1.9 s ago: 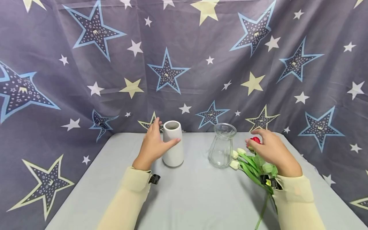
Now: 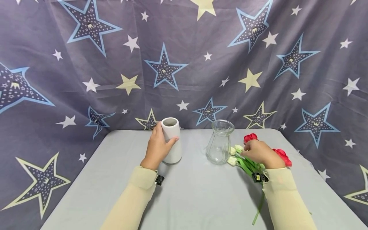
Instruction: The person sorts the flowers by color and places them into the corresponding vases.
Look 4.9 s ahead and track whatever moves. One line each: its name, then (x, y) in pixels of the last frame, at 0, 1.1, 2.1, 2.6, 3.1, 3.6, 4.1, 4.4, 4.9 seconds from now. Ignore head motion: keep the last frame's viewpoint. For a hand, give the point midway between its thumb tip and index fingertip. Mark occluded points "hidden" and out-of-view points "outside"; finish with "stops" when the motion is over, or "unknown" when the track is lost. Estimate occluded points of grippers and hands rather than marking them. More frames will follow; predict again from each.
right hand: (236, 152) (241, 165) (241, 167) (240, 166) (239, 167) (241, 166) (243, 164) (245, 162) (248, 158)

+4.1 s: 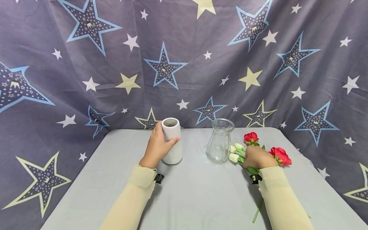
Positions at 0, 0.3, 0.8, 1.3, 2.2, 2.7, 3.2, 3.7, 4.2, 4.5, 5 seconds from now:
white tulip with green stem: (247, 167) (248, 166) (250, 163) (251, 158) (252, 152) (254, 152) (254, 149) (254, 146) (254, 141) (252, 139) (246, 135)
right hand: (243, 163) (245, 161) (248, 156) (249, 152) (243, 146) (242, 142) (244, 137) (245, 132) (245, 127) (245, 124) (242, 123)

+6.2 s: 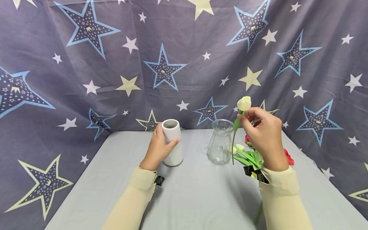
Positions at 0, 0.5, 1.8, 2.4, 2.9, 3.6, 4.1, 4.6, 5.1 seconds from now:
white tulip with green stem: (236, 127) (230, 125) (229, 109) (222, 106) (213, 106) (209, 107) (205, 109) (199, 111) (194, 113)
right hand: (236, 117) (232, 115) (238, 105) (233, 105) (224, 106) (219, 107) (213, 108) (208, 110) (202, 112)

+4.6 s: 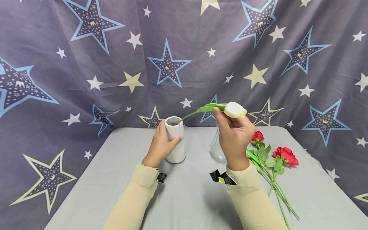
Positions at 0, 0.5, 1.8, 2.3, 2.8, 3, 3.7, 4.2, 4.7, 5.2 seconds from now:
white tulip with green stem: (204, 109) (199, 111) (188, 118) (186, 119) (185, 119) (184, 118) (180, 120) (178, 122) stops
right hand: (213, 108) (207, 110) (193, 117) (190, 118) (187, 118) (186, 117) (181, 117) (178, 118) (176, 119) (175, 119)

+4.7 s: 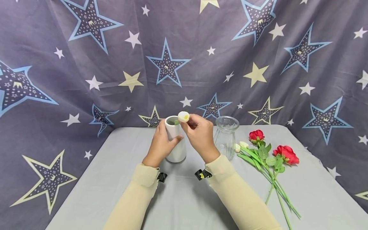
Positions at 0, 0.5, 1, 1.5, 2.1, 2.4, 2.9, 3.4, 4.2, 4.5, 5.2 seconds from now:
right hand: (176, 119) (175, 119) (172, 120) (169, 121) (167, 122) (168, 123) (171, 122) (174, 125) (180, 128) (185, 127) (192, 129)

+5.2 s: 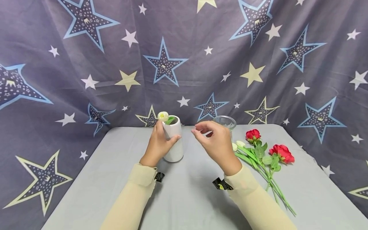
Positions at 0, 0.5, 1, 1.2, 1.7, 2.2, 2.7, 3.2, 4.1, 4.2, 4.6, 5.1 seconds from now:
right hand: (189, 129) (199, 128) (212, 122) (220, 118) (226, 117) (234, 123) (237, 126) (237, 130) (235, 137) (235, 137) (236, 140) (235, 142)

